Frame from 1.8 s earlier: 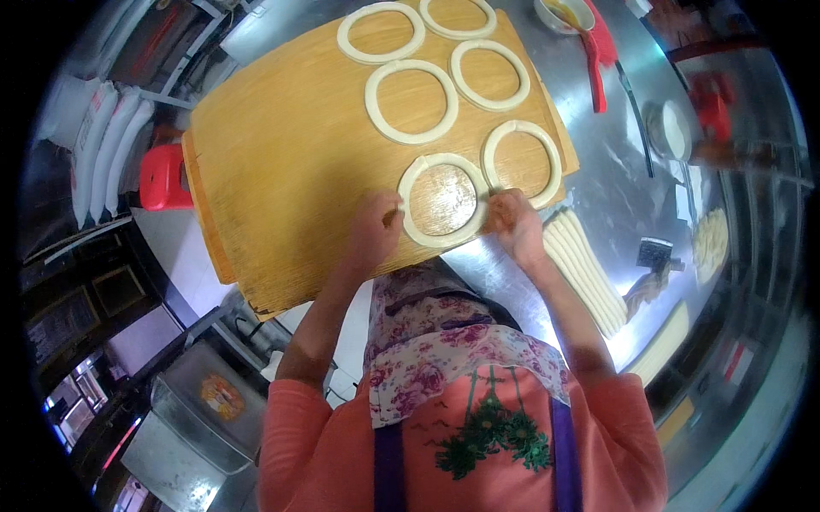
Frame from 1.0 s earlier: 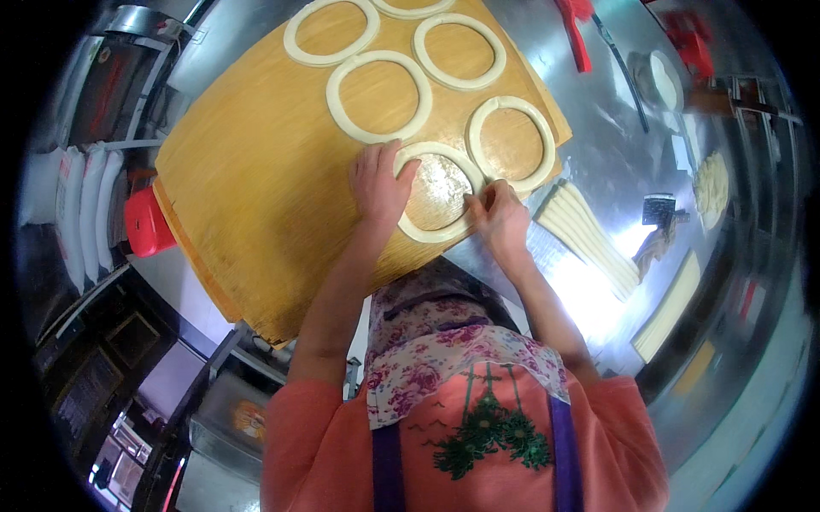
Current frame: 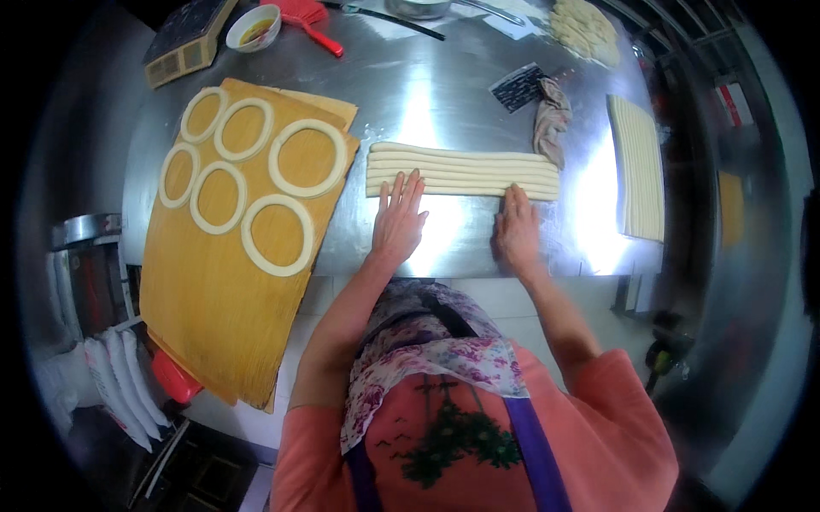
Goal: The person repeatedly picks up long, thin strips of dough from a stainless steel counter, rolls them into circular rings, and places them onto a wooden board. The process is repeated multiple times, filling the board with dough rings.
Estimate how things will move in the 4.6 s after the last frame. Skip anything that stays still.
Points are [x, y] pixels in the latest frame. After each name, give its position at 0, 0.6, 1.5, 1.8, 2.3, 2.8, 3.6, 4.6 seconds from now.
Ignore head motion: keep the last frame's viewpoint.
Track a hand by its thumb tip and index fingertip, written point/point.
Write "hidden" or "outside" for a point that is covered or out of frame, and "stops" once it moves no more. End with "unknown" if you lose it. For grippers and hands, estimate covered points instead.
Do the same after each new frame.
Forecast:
pale dough strip: [461, 191] [462, 198] [467, 239] [471, 234] [473, 227] [487, 247] [162, 240] [149, 230]
left hand: [421, 210]/[417, 181] [389, 214]/[393, 196] [374, 245]/[372, 234] [373, 245]/[369, 235] [371, 245]/[368, 236] [404, 260]/[400, 255] [178, 286]/[172, 291] [175, 261]/[173, 256]
right hand: [503, 216]/[510, 190] [532, 217]/[528, 205] [386, 245]/[385, 235] [445, 236]/[440, 229] [563, 240]/[562, 231] [579, 257]/[578, 260] [200, 231]/[197, 222] [184, 257]/[177, 250]

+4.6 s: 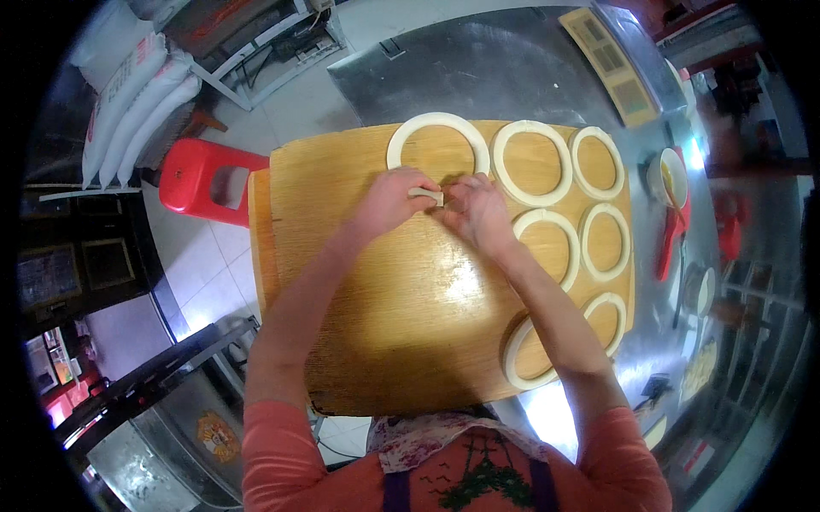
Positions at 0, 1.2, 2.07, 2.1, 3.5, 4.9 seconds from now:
left hand: [432, 203]/[433, 191] [450, 211]/[445, 199] [441, 197]/[438, 190] [440, 197]/[438, 191] [433, 210]/[434, 196] [417, 202]/[438, 174]
right hand: [444, 214]/[446, 196] [466, 204]/[464, 196] [457, 198]/[458, 191] [457, 198]/[457, 191] [457, 212]/[455, 198] [445, 214]/[448, 205]

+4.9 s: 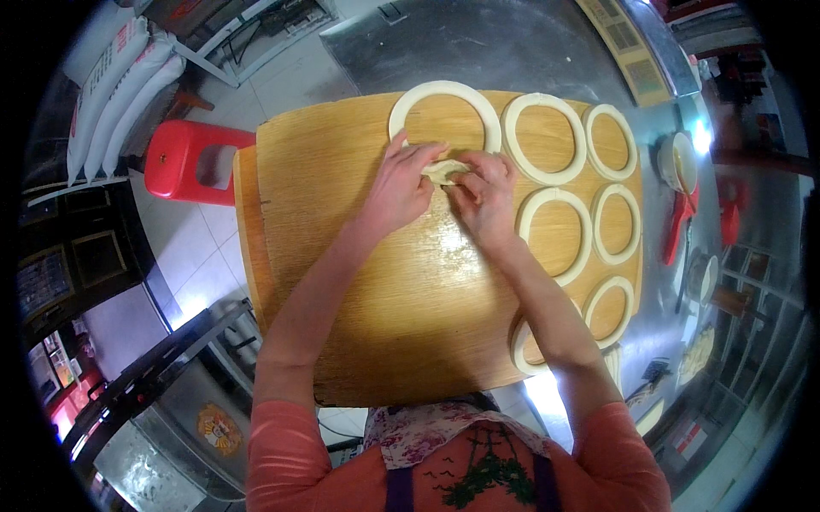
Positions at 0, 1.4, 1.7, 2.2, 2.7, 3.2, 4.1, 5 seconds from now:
pale dough strip: [445, 87] [445, 158] [441, 182] [446, 183] [444, 181] [460, 179] [408, 171] [454, 210]
left hand: [420, 177]/[444, 146] [383, 137]/[392, 117] [419, 107]/[413, 75] [442, 108]/[439, 89] [444, 104]/[439, 89] [442, 174]/[436, 164] [468, 141]/[471, 121] [575, 392]/[594, 381]
right hand: [451, 190]/[455, 181] [517, 150]/[518, 135] [483, 147]/[492, 128] [475, 127]/[489, 118] [469, 139]/[477, 130] [481, 145]/[477, 135] [525, 239]/[524, 225] [585, 418]/[601, 412]

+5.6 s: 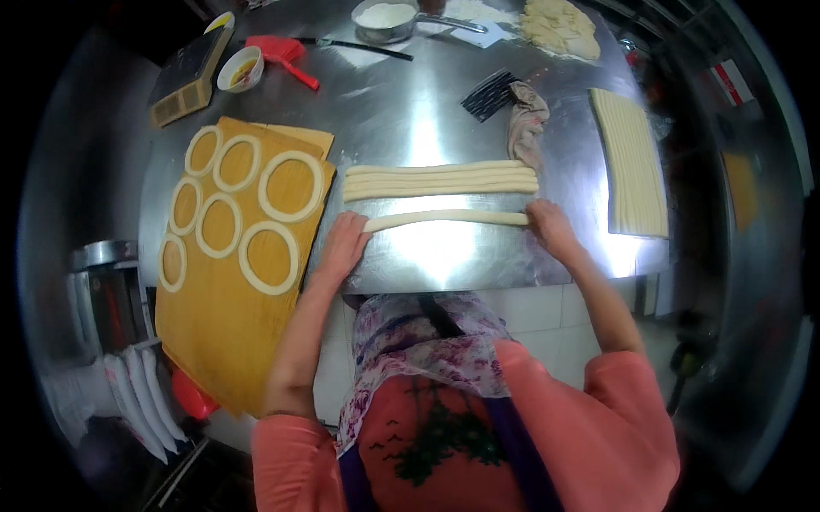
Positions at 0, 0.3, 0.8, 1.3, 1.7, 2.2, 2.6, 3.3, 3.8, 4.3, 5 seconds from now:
pale dough strip: [446, 215] [444, 248] [435, 250] [449, 246] [448, 240] [460, 242] [320, 259] [195, 266] stops
left hand: [368, 237]/[367, 222] [364, 266]/[362, 250] [355, 268]/[352, 255] [352, 268]/[348, 257] [347, 267]/[341, 257] [377, 263]/[374, 249] [256, 296]/[248, 288] [224, 311]/[217, 314] [232, 313]/[226, 305] [228, 305]/[222, 298] [233, 295]/[225, 289]
right hand: [531, 225]/[530, 217] [543, 253]/[544, 239] [418, 261]/[412, 241] [400, 256]/[393, 249] [523, 244]/[521, 238] [557, 248]/[554, 235] [430, 222]/[424, 212] [234, 269]/[232, 254] [239, 290]/[235, 289] [233, 296]/[223, 288] [232, 283]/[224, 280]

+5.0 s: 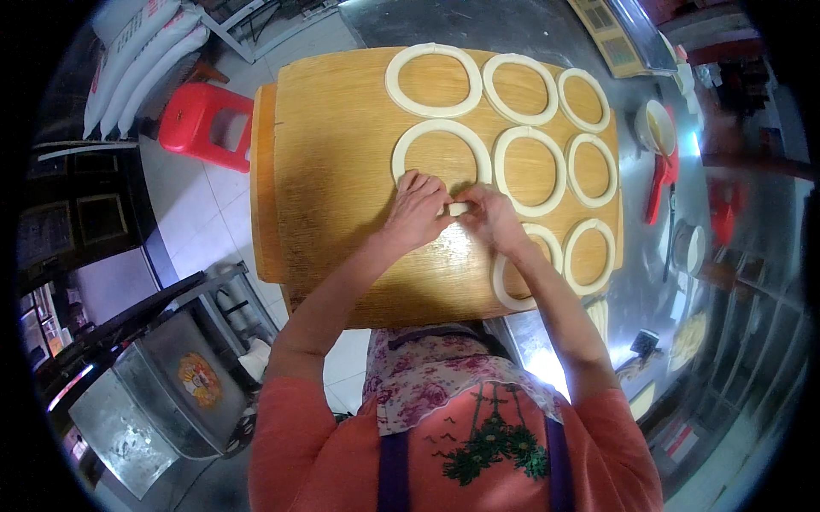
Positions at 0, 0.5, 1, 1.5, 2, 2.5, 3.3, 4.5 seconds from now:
left hand: [448, 222]/[448, 204] [433, 215]/[435, 201] [438, 202]/[437, 195] [441, 205]/[439, 197] [432, 210]/[438, 190] [432, 216]/[435, 204] [440, 208]/[443, 200] [424, 232]/[446, 211]
right hand: [464, 216]/[460, 200] [457, 218]/[456, 204] [457, 205]/[458, 198] [453, 206]/[453, 197] [442, 210]/[445, 199] [457, 219]/[456, 207] [453, 216]/[452, 204] [478, 214]/[485, 193]

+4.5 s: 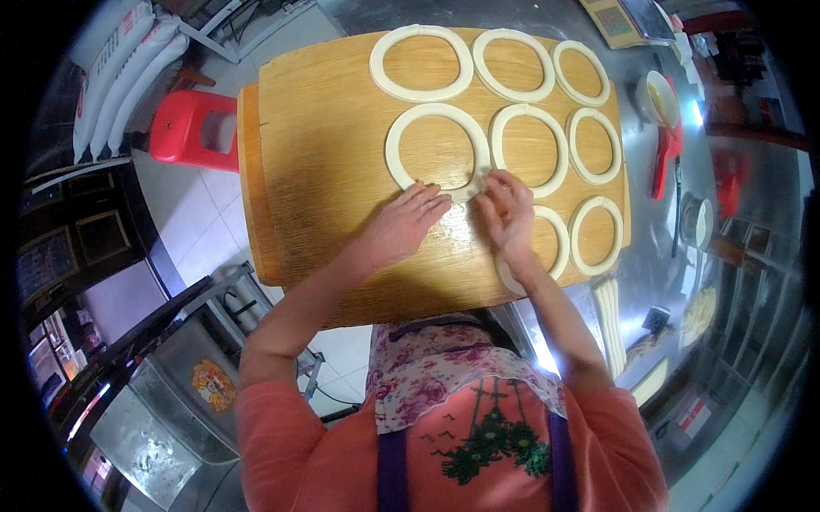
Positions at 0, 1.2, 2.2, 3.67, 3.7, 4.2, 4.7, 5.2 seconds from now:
pale dough strip: [437, 109] [439, 211] [438, 189] [447, 220] stops
pale dough strip: [603, 326] [603, 326] [603, 326] [618, 355] [618, 356] [616, 353] [586, 376] [576, 364]
left hand: [423, 221]/[444, 198] [411, 141]/[405, 121] [420, 146]/[419, 131] [570, 318]/[587, 307] [570, 319]/[587, 309] [567, 299]/[575, 292] [541, 316]/[552, 307] [527, 306]/[537, 297]
right hand: [477, 199]/[482, 177] [480, 163]/[485, 139] [468, 152]/[474, 130] [591, 360]/[603, 357] [590, 362]/[601, 359] [597, 363]/[609, 361] [574, 380]/[588, 376] [534, 314]/[539, 305]

